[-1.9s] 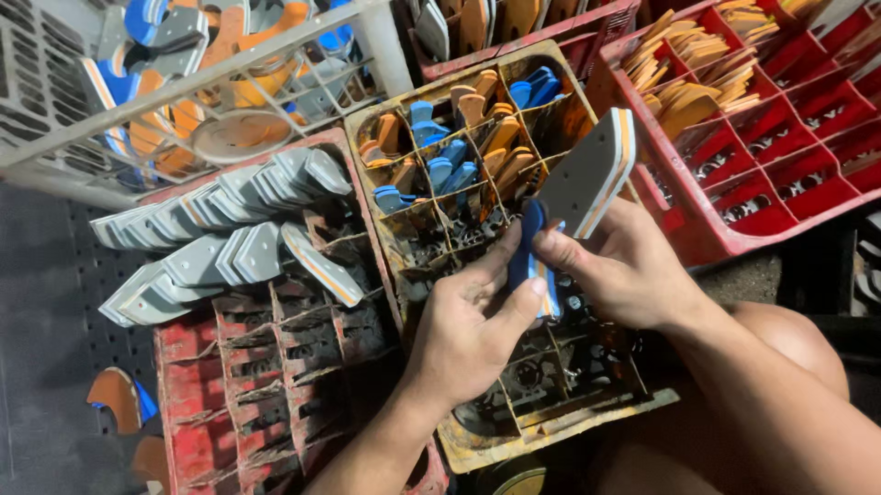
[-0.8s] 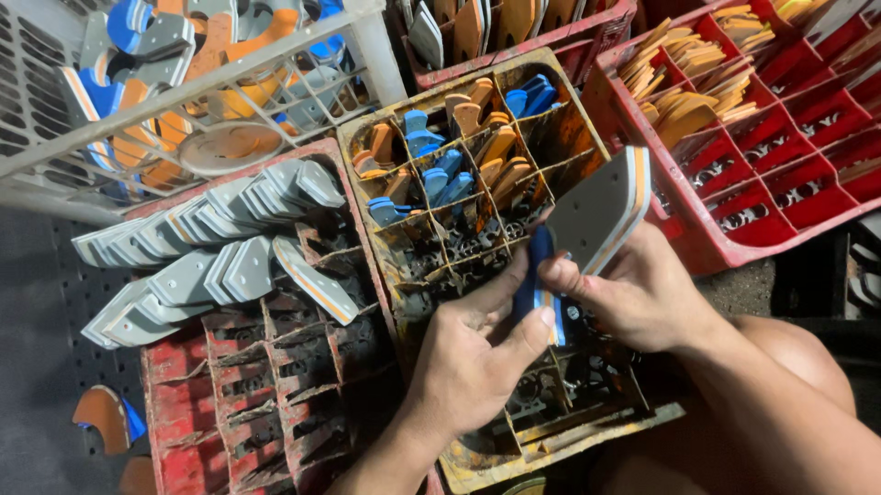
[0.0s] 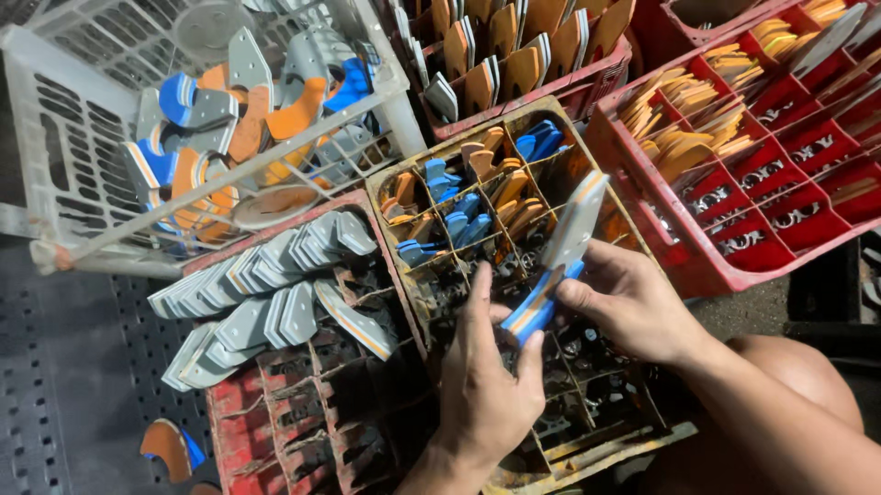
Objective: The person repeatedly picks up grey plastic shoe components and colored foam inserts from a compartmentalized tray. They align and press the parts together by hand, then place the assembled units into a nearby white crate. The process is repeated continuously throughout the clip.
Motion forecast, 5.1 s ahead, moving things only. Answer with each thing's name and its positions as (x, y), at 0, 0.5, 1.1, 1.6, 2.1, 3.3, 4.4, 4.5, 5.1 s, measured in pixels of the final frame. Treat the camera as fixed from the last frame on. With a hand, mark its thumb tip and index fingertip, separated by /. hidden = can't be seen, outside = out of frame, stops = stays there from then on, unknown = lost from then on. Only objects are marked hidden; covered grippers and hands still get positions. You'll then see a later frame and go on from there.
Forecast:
grey layered component with blue inserts: (559, 261) (543, 254) (617, 291) (602, 285) (640, 312) (534, 373) (530, 353) (540, 321) (522, 265)
left hand: (538, 337)/(478, 267) (526, 336)/(481, 292) (582, 351)/(580, 334) (572, 339)/(573, 332) (570, 363)/(607, 365) (527, 317)/(543, 321) (503, 284)/(547, 287) (515, 292)/(567, 303) (541, 330)/(564, 324)
right hand: (562, 291)/(543, 253) (548, 290)/(536, 254) (576, 322)/(553, 281) (564, 309)/(551, 279) (724, 300)/(597, 310) (555, 332)/(532, 342) (546, 241)/(523, 319) (557, 196)/(543, 291) (533, 316)/(504, 259)

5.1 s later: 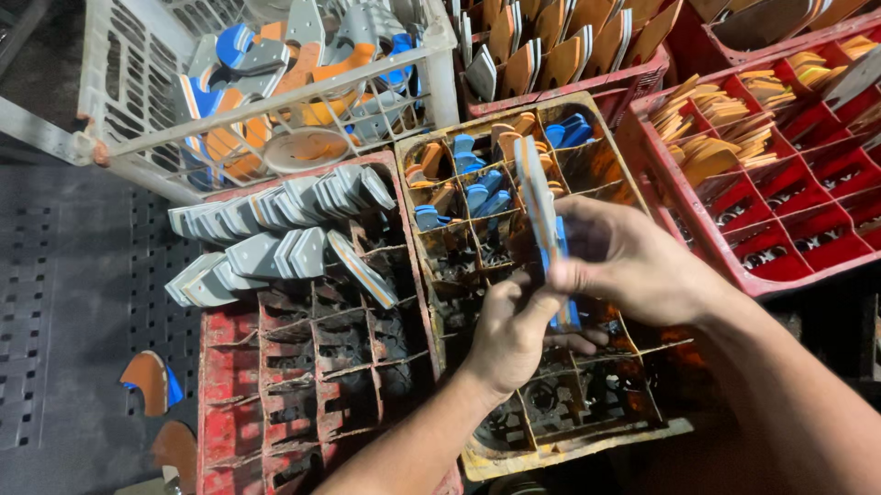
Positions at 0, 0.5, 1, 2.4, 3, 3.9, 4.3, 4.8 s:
grey layered component with blue inserts: (546, 231) (557, 227) (558, 231) (534, 222) (259, 64) (245, 66) stops
grey component with orange middle layer: (362, 268) (362, 268) (362, 268) (362, 268) (362, 268) (370, 261) (458, 288) (440, 252)
curved orange foam insert: hidden hidden hidden hidden (539, 203) (535, 183) (534, 176) (602, 100)
left hand: (556, 293)/(577, 295) (563, 290)/(571, 286) (563, 291)/(571, 281) (560, 293)/(554, 278) (216, 58)/(184, 44) (362, 278)/(334, 235) (440, 310)/(437, 264) (441, 272)/(435, 250)
right hand: (553, 267)/(531, 225) (540, 259)/(539, 244) (539, 258)/(535, 237) (556, 234)/(557, 221) (555, 226)/(569, 193) (554, 194)/(555, 179) (540, 187)/(537, 168) (663, 71)/(657, 80)

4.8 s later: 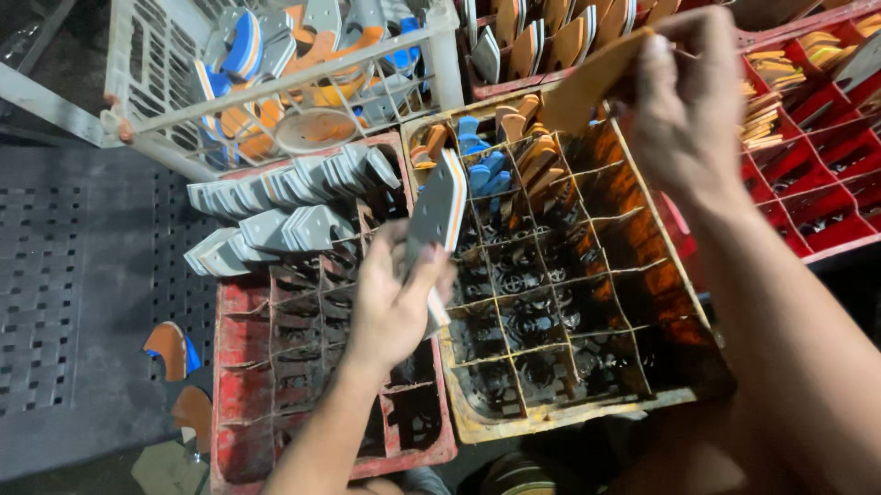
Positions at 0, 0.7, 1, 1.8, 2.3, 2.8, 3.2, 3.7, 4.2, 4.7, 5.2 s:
grey component with orange middle layer: (435, 231) (474, 225) (467, 231) (476, 231) (474, 225) (482, 200) (488, 203) (483, 208) (473, 217) (498, 222) (520, 193)
curved orange foam insert: (595, 80) (547, 215) (509, 259) (493, 275) (495, 270) (514, 240) (518, 248) (514, 249) (503, 259) (517, 268) (533, 255)
left hand: (437, 251)/(432, 230) (478, 230)/(505, 212) (468, 236)/(500, 213) (468, 255)/(495, 205) (464, 248)/(500, 207) (501, 260)/(519, 227) (509, 265)/(522, 241) (499, 258)/(514, 235) (494, 264)/(507, 239) (502, 269)/(518, 230) (512, 271)/(524, 271)
right hand: (654, 49)/(648, 59) (548, 202)/(549, 168) (505, 250)/(507, 224) (490, 262)/(486, 242) (491, 254)/(488, 230) (514, 289)/(506, 162) (522, 316)/(508, 181) (518, 320)/(506, 180) (506, 326)/(494, 184) (518, 249)/(510, 239) (537, 223)/(553, 219)

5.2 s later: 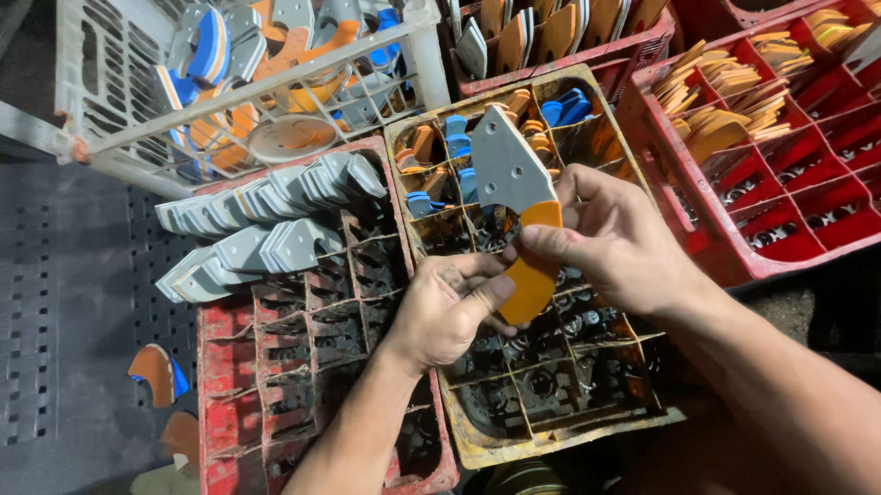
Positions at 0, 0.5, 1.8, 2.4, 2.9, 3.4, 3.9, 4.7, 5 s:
grey component with orange middle layer: (515, 199) (530, 217) (527, 183) (791, 48) (767, 48) (746, 51) (737, 56) (575, 177) (592, 168)
curved orange foam insert: (531, 265) (548, 285) (534, 259) (725, 123) (714, 120) (687, 135) (679, 143) (570, 265) (579, 256)
curved orange foam insert: hidden hidden (533, 153) (533, 153) (533, 153) (523, 130) (536, 150) (528, 209) (514, 197)
left hand: (510, 282)/(523, 280) (573, 331)/(552, 284) (545, 296)/(536, 305) (515, 153)/(512, 145) (529, 158)/(538, 148) (529, 133)/(524, 117) (531, 151)/(529, 153) (529, 231)/(514, 191) (531, 235)/(513, 191)
right hand: (534, 233)/(552, 227) (519, 233)/(559, 239) (543, 203)/(525, 200) (767, 48)/outside (769, 35)/outside (728, 67)/(719, 18) (714, 66)/(703, 19) (549, 218)/(536, 180) (558, 207)/(539, 156)

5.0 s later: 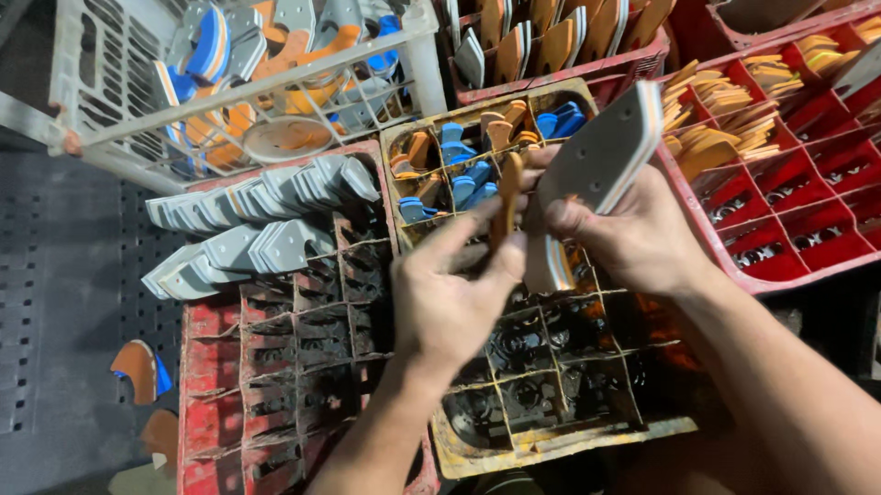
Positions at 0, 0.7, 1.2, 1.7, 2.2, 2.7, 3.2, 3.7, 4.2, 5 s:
grey component with orange middle layer: (585, 179) (562, 177) (552, 183) (552, 178) (502, 185) (546, 190) (559, 195) (556, 183) (580, 271) (522, 298)
curved orange foam insert: (569, 265) (544, 267) (543, 269) (540, 255) (521, 240) (529, 259) (548, 276) (554, 275) (573, 342) (536, 367)
curved orange foam insert: (507, 203) (525, 221) (523, 225) (526, 223) (500, 244) (522, 231) (526, 244) (532, 249) (557, 313) (520, 357)
left hand: (522, 242)/(506, 197) (534, 252)/(521, 221) (532, 250)/(524, 222) (557, 273)/(516, 229) (509, 271)/(472, 205) (548, 269)/(493, 231) (540, 263)/(547, 267) (499, 238)/(542, 263) (552, 287)/(577, 313) (527, 273)/(564, 304)
right hand: (550, 215)/(533, 164) (537, 215)/(530, 179) (526, 223)/(523, 200) (527, 217)/(529, 191) (531, 211)/(530, 190) (527, 215)/(528, 185) (537, 229)/(528, 206) (539, 224)/(531, 205) (623, 156)/(570, 251) (580, 211)/(534, 275)

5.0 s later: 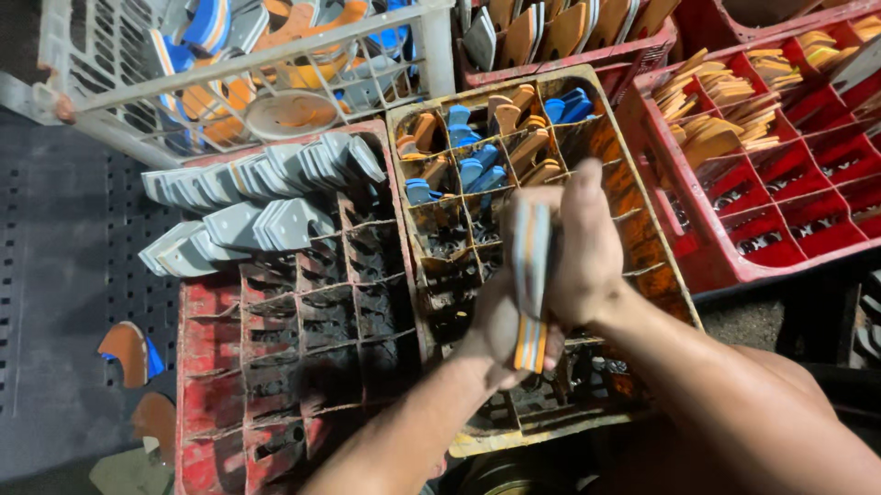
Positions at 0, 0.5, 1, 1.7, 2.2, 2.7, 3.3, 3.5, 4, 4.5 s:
grey component with orange middle layer: (531, 275) (529, 170) outside stops
curved orange foam insert: (541, 346) (507, 256) outside stops
curved orange foam insert: (522, 340) (486, 245) hidden hidden hidden hidden hidden hidden hidden hidden
grey plastic shoe component: (308, 221) (308, 221) (308, 221) (312, 203) (335, 217) (337, 242) (546, 163) (488, 162) (488, 161) (526, 168)
curved orange foam insert: hidden hidden (527, 148) (527, 148) (527, 148) (527, 148) (530, 144) (531, 143) (557, 107) (536, 136)
left hand: (528, 258)/(564, 290) (433, 171)/(504, 190) unknown
right hand: (594, 187)/(539, 257) (567, 141)/(538, 165) (543, 168)/(562, 175) (554, 183)/(575, 193) (525, 206)/(548, 197) (529, 230)/(535, 175) (547, 192)/(536, 153) (555, 156)/(544, 138) (554, 116)/(545, 103) (533, 185)/(516, 160)

